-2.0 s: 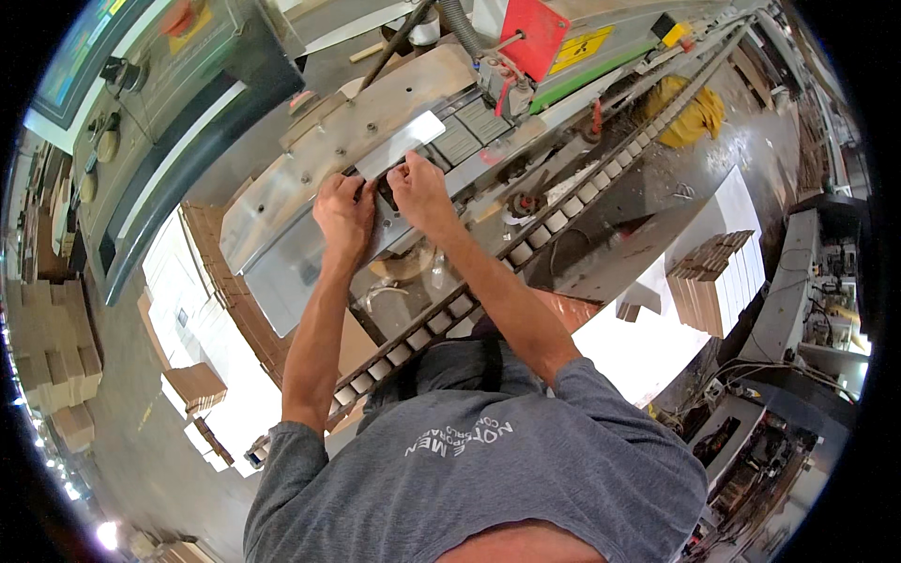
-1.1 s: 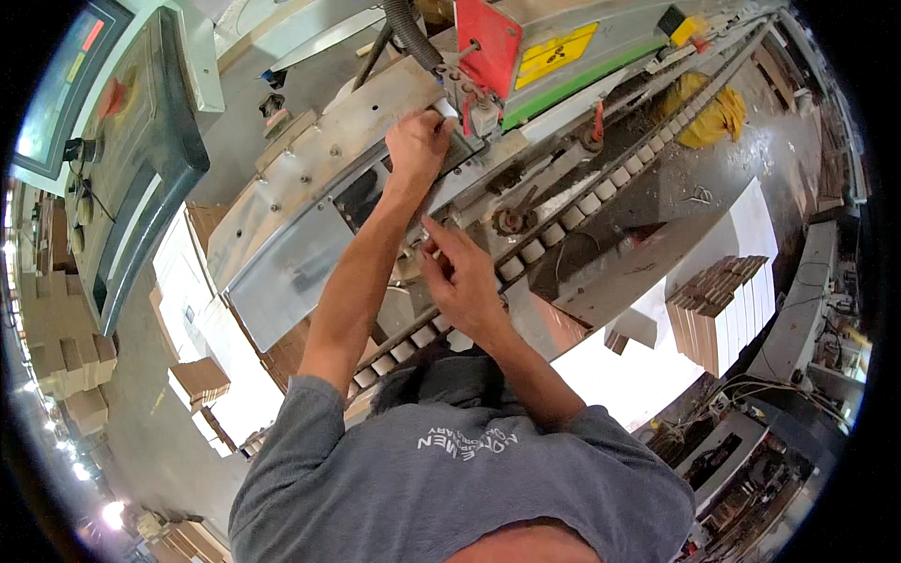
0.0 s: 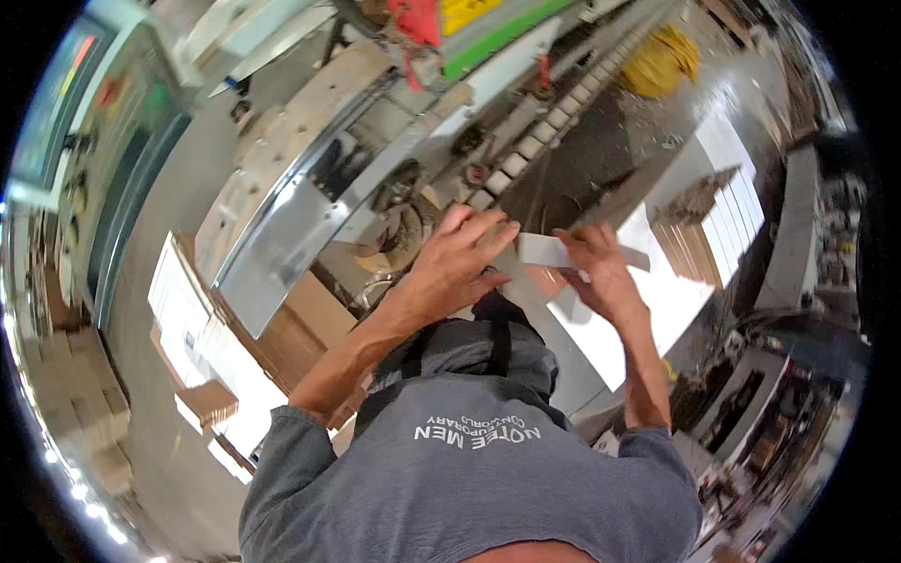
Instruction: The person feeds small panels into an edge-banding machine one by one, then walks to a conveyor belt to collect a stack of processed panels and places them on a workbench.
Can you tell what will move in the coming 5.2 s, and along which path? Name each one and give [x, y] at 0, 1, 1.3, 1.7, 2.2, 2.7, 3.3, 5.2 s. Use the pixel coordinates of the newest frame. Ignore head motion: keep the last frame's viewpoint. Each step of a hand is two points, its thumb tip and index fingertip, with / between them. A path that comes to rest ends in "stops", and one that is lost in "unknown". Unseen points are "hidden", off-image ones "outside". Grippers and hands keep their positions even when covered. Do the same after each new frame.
small white panel: [577, 253] [326, 151] [328, 148] [362, 114] [383, 93] hidden hidden hidden
small white panel: hidden [625, 253] [625, 253] [625, 253] [625, 253] [625, 253] [595, 260] [344, 133]
left hand: [496, 270]/[510, 231] [304, 194]/[290, 191] [309, 188]/[301, 189] [339, 152]/[331, 157] [384, 107]/[378, 111] [348, 180]/[346, 174] [494, 263]/[503, 225] [319, 175]/[312, 175]
right hand: [569, 272]/[563, 235] [320, 188]/[336, 155] [326, 184]/[331, 169] [353, 144]/[356, 137] [380, 152]/[384, 122] [587, 266]/[596, 222] [590, 278]/[589, 241] [337, 162]/[346, 164]

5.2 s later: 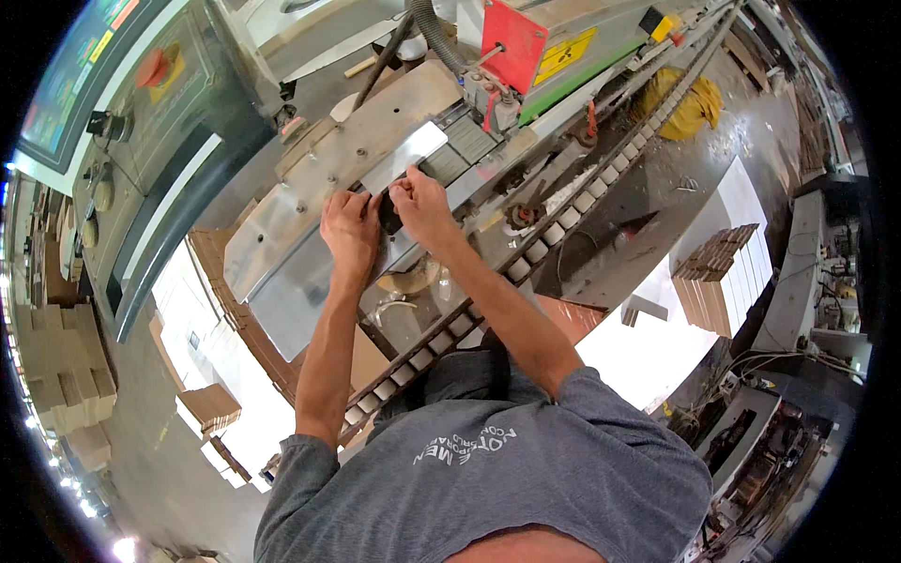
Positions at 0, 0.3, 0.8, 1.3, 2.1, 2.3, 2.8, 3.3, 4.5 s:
small white panel: [403, 158] [428, 138] [448, 117] hidden hidden hidden hidden hidden hidden
small white panel: [648, 307] [648, 307] [648, 307] [648, 307] [507, 262] [410, 206] [378, 175] [392, 166] hidden
left hand: [376, 198]/[367, 197] [403, 176]/[395, 176] [454, 131]/[441, 132] [403, 243]/[402, 239] [485, 292]/[495, 264] [389, 244]/[379, 224] [356, 217]/[346, 207] [367, 205]/[357, 203] [386, 192]/[386, 181]
right hand: [395, 188]/[402, 190] [419, 162]/[427, 167] [473, 207]/[475, 177] [639, 329]/[653, 293] [525, 284]/[514, 248] [437, 235]/[429, 193] [373, 212]/[383, 189] [386, 194]/[395, 194] [617, 305]/[629, 269]

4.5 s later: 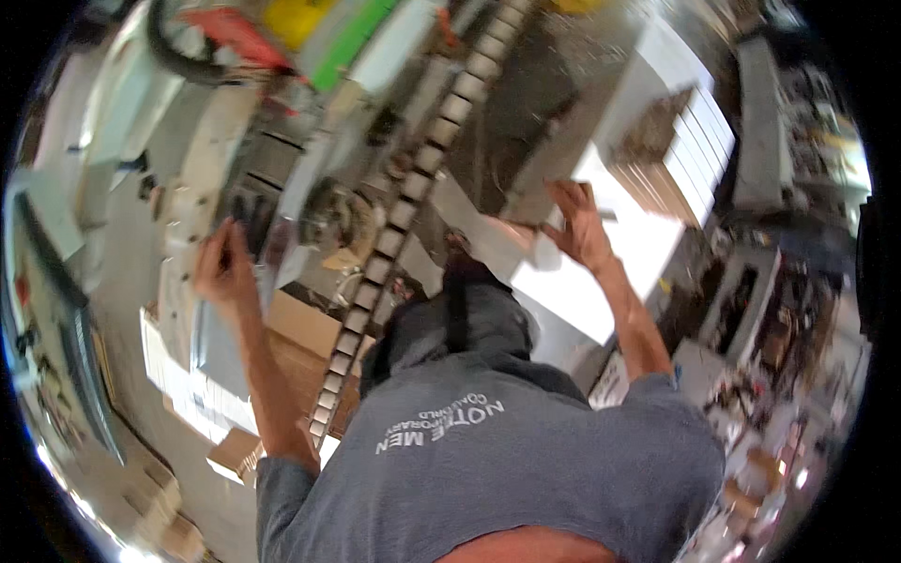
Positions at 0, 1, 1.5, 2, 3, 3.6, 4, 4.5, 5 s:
small white panel: [584, 211] [245, 265] [227, 213] [232, 200] hidden hidden hidden hidden hidden
small white panel: hidden [584, 219] [584, 219] [584, 219] [584, 219] [471, 242] [225, 228] [221, 222] [232, 186]
left hand: [234, 228]/[228, 219] [268, 279]/[243, 265] [230, 252]/[214, 251] [235, 245]/[227, 249] [259, 138]/[245, 132] [308, 268]/[299, 258] [245, 313]/[235, 307] [234, 261]/[219, 259] [239, 226]/[232, 228]
right hand: [546, 223]/[545, 181] [286, 258]/[242, 230] [245, 240]/[250, 206] [250, 223]/[253, 215] [501, 218]/[498, 178] [487, 248]/[466, 213] [256, 232]/[229, 228] [250, 245]/[246, 214] [255, 217]/[245, 187]

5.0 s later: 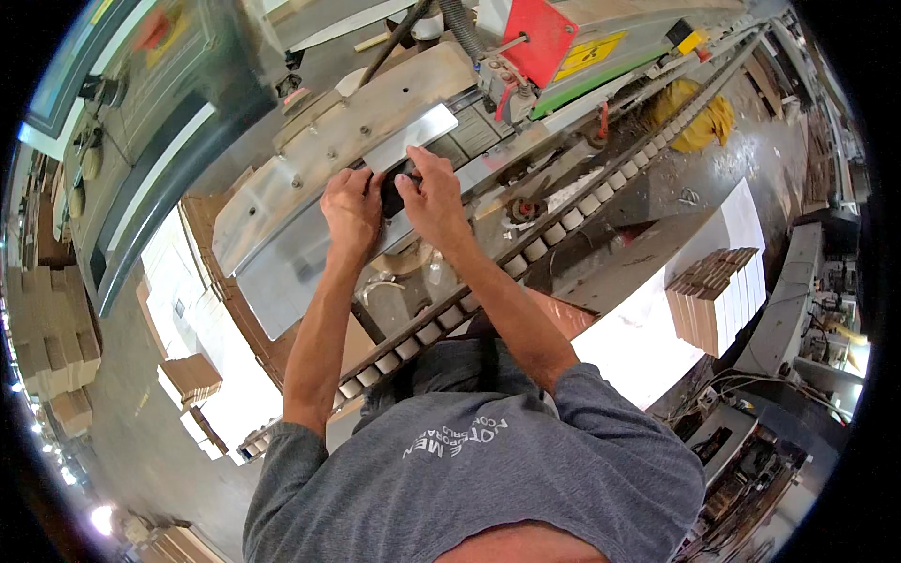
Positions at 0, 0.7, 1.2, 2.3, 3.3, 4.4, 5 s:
small white panel: [410, 138] [480, 96] hidden hidden hidden hidden hidden
left hand: [378, 175]/[369, 173] [464, 118]/[452, 113] [524, 330]/[528, 317] [573, 318]/[555, 322] [576, 320]/[556, 328] [649, 271]/[656, 266] [640, 268]/[653, 256]
right hand: [402, 178]/[412, 147] [489, 204]/[486, 178] [585, 349]/[587, 337] [621, 396]/[634, 394] [723, 304]/[714, 308] [681, 341]/[701, 329] [671, 335]/[697, 312]

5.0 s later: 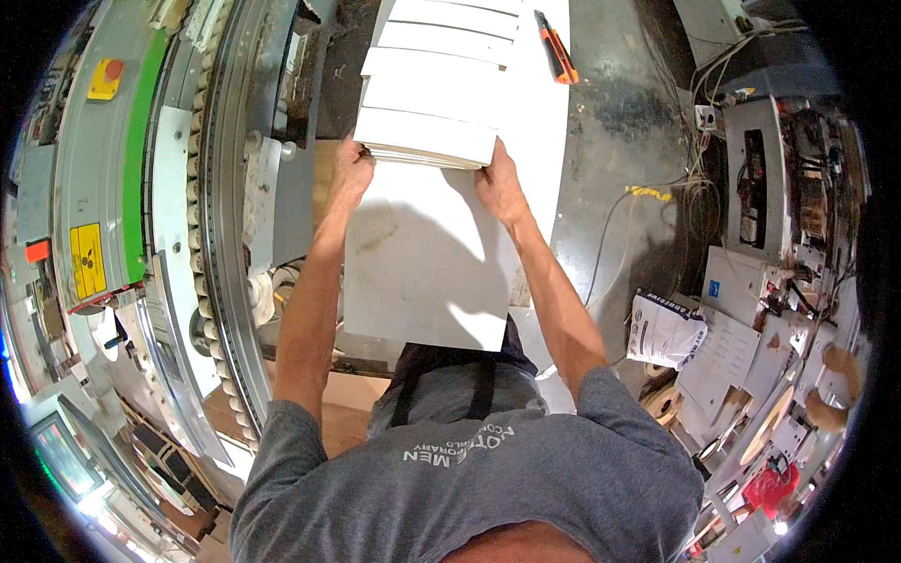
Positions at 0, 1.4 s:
stack of white panels: [425, 142] [413, 159]
left hand: [369, 162]/[375, 132] [385, 183]/[390, 176]
right hand: [483, 174]/[487, 114] [488, 208]/[469, 167]

